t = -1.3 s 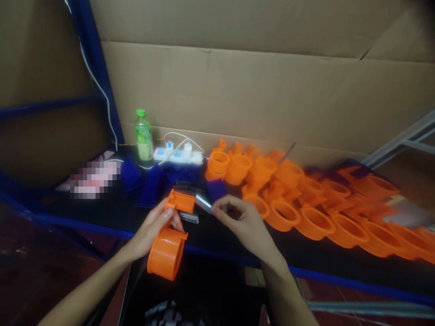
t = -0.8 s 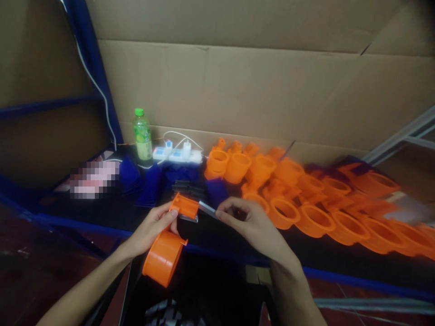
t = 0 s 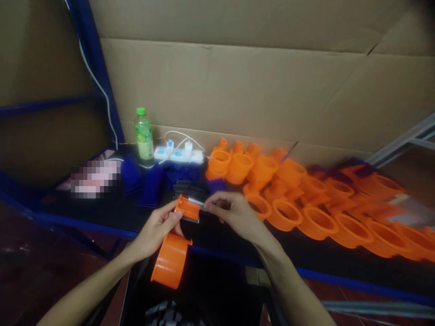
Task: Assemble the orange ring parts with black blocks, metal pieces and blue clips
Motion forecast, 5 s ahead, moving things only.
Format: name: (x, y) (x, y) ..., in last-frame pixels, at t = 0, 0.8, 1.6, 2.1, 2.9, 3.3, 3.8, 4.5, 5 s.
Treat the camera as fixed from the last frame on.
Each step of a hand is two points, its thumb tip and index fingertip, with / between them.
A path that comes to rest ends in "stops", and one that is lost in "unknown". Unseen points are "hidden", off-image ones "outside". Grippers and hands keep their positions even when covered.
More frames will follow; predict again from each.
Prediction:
orange ring part: (172, 251) (161, 238) (163, 239) (168, 243) (164, 245) (162, 250) (163, 247) stops
silver metal strip: (196, 202) (170, 185) (172, 186) (178, 189) (175, 191) (173, 194) (167, 192) stops
black block: hidden hidden (199, 197) (198, 196) (175, 196) (173, 201) (168, 197) stops
left hand: (182, 210)/(189, 204) (163, 197)/(166, 213) (165, 197)/(172, 202) (172, 202)/(177, 195) (170, 198)/(180, 200) (167, 194)/(180, 220) (166, 196)/(173, 210) stops
right hand: (206, 205)/(207, 208) (203, 187)/(204, 186) (210, 200)/(208, 196) (209, 199)/(211, 195) (196, 200)/(188, 193) (188, 210)/(180, 200) (202, 174)/(199, 173) (201, 172)/(192, 171) (194, 172)/(192, 172)

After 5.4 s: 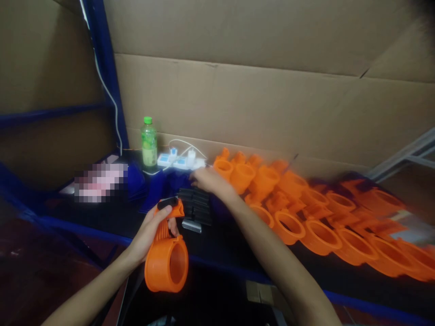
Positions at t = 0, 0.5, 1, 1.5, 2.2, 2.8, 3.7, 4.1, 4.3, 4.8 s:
orange ring part: (167, 256) (167, 254) (172, 251) (172, 254) (177, 265) (185, 278) (175, 277) (176, 281) (173, 279) (178, 275)
silver metal strip: (168, 199) (167, 199) (169, 198) (171, 199) (179, 206) (180, 210) hidden hidden hidden hidden
black block: (169, 204) (168, 203) (170, 202) (171, 205) (179, 212) (178, 217) hidden hidden hidden hidden
small blue clip: hidden (189, 175) (185, 196) (182, 205) (189, 218) (190, 221) (169, 221) (173, 223) (173, 221) (172, 218)
left hand: (172, 205)/(172, 219) (170, 201)/(173, 217) (170, 202)/(175, 210) (172, 203)/(174, 209) (180, 214)/(182, 218) (177, 219)/(190, 218) (178, 215)/(191, 214) (180, 218)/(193, 213) (179, 213)/(192, 209) (177, 212)/(190, 206)
right hand: (195, 182)/(191, 179) (192, 171)/(193, 173) (191, 194)/(187, 192) (191, 216)/(186, 209) (196, 226)/(190, 211) (201, 231)/(188, 219) (222, 204)/(223, 194) (230, 204)/(232, 201) (232, 205)/(233, 206) (233, 203)/(235, 208)

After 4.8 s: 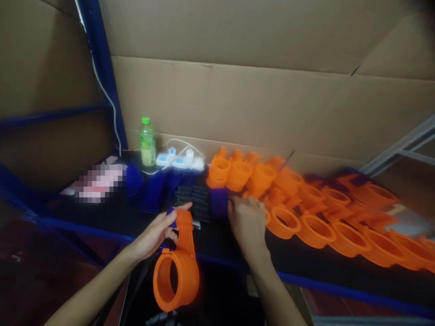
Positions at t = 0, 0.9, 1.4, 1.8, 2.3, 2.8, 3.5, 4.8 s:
orange ring part: (177, 270) (189, 261) (186, 257) (188, 255) (189, 255) (189, 257) (188, 255) (183, 258)
small blue clip: (171, 216) (167, 213) (165, 211) (166, 211) (167, 210) (167, 210) (167, 208) (161, 247)
large blue cover clip: (219, 202) (204, 209) (191, 221) (192, 220) (188, 219) (188, 221) (191, 219) (197, 252)
left hand: (176, 209)/(188, 204) (173, 209)/(181, 195) (168, 206)/(176, 192) (169, 205)/(175, 192) (170, 205)/(176, 194) (171, 206)/(177, 193) (172, 204)/(178, 192) (169, 254)/(162, 201)
right hand: (230, 200)/(233, 204) (218, 214)/(215, 200) (202, 243)/(192, 224) (209, 244)/(195, 226) (210, 243)/(199, 223) (213, 242)/(199, 226) (209, 237)/(198, 223) (190, 225)/(184, 221)

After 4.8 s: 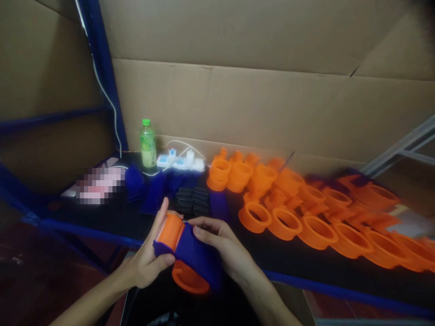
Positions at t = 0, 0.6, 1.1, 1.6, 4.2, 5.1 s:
orange ring part: (185, 261) (187, 261) (184, 267) (183, 268) hidden (346, 192)
silver metal strip: (162, 228) (164, 233) (160, 243) (160, 252) hidden hidden
small blue clip: (162, 249) (165, 255) (162, 268) (163, 278) hidden hidden
large blue cover clip: (198, 254) (198, 254) (197, 262) (199, 265) hidden hidden
orange ring part: (332, 200) (332, 200) (332, 200) (332, 200) (332, 200) (333, 158)
left hand: (171, 257)/(163, 203) (170, 261)/(171, 205) (169, 276)/(167, 210) (170, 287)/(168, 222) (176, 218)/(175, 203) (174, 222)/(177, 202)

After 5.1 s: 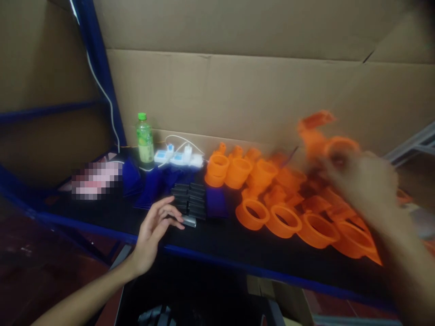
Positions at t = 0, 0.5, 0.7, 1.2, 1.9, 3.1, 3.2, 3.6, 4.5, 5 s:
orange ring part: (333, 149) (168, 227) (171, 236) (167, 246) (165, 246) (164, 244) (164, 245) (165, 246) (167, 247) (168, 248)
silver metal strip: (189, 221) (189, 221) (190, 222) (191, 222) (207, 199) (188, 222) (188, 222) (188, 221) (201, 198) (199, 201)
left hand: (166, 217)/(171, 197) (152, 203)/(176, 203) (160, 204)/(180, 210) (170, 209)/(180, 219) (168, 208)/(178, 218) (161, 208)/(174, 215) (162, 208)/(174, 214) (164, 208)/(175, 215) (169, 211)/(177, 209) (169, 211)/(175, 195)
right hand: (303, 161)/(315, 165) (192, 223)/(188, 218) (202, 226)/(193, 218) (202, 224)/(196, 222) (220, 197)/(218, 200) (192, 218)/(193, 217) (195, 218)/(196, 218) (198, 223)/(196, 223) (211, 201)/(212, 204) (210, 204)/(211, 207)

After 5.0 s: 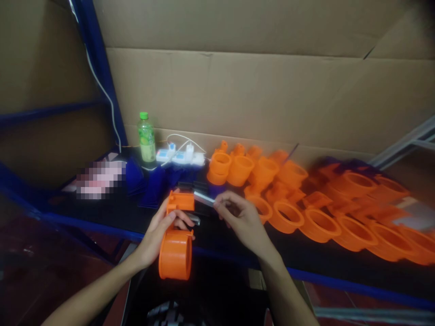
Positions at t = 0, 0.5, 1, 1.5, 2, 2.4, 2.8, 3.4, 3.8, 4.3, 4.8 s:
orange ring part: (176, 245) (176, 254) (178, 248) (178, 252) (179, 247) (179, 256) (176, 267) (174, 260) (174, 256) (179, 256) (179, 259)
silver metal strip: (205, 199) (211, 206) (205, 199) (207, 197) (203, 197) (205, 201) (199, 210) (188, 201) (184, 198) stops
black block: hidden hidden hidden hidden hidden hidden hidden (198, 192) (201, 195) (200, 201) (186, 206)
left hand: (175, 209)/(180, 194) (181, 216)/(188, 207) (177, 211)/(184, 219) (177, 212)/(185, 224) (178, 212)/(183, 220) (180, 215)/(189, 218) (185, 225)/(196, 212) (181, 218)/(187, 208) (178, 210)/(182, 206) (180, 210)/(181, 205) (182, 213)/(185, 206)
right hand: (215, 202)/(216, 205) (223, 203)/(222, 207) (216, 199)/(216, 203) (218, 199)/(218, 201) (213, 202)/(213, 203) (218, 202)/(216, 205) (208, 215)/(209, 211) (208, 192)/(205, 188) (205, 195)/(205, 191) (208, 202)/(205, 193) (198, 211)/(192, 201)

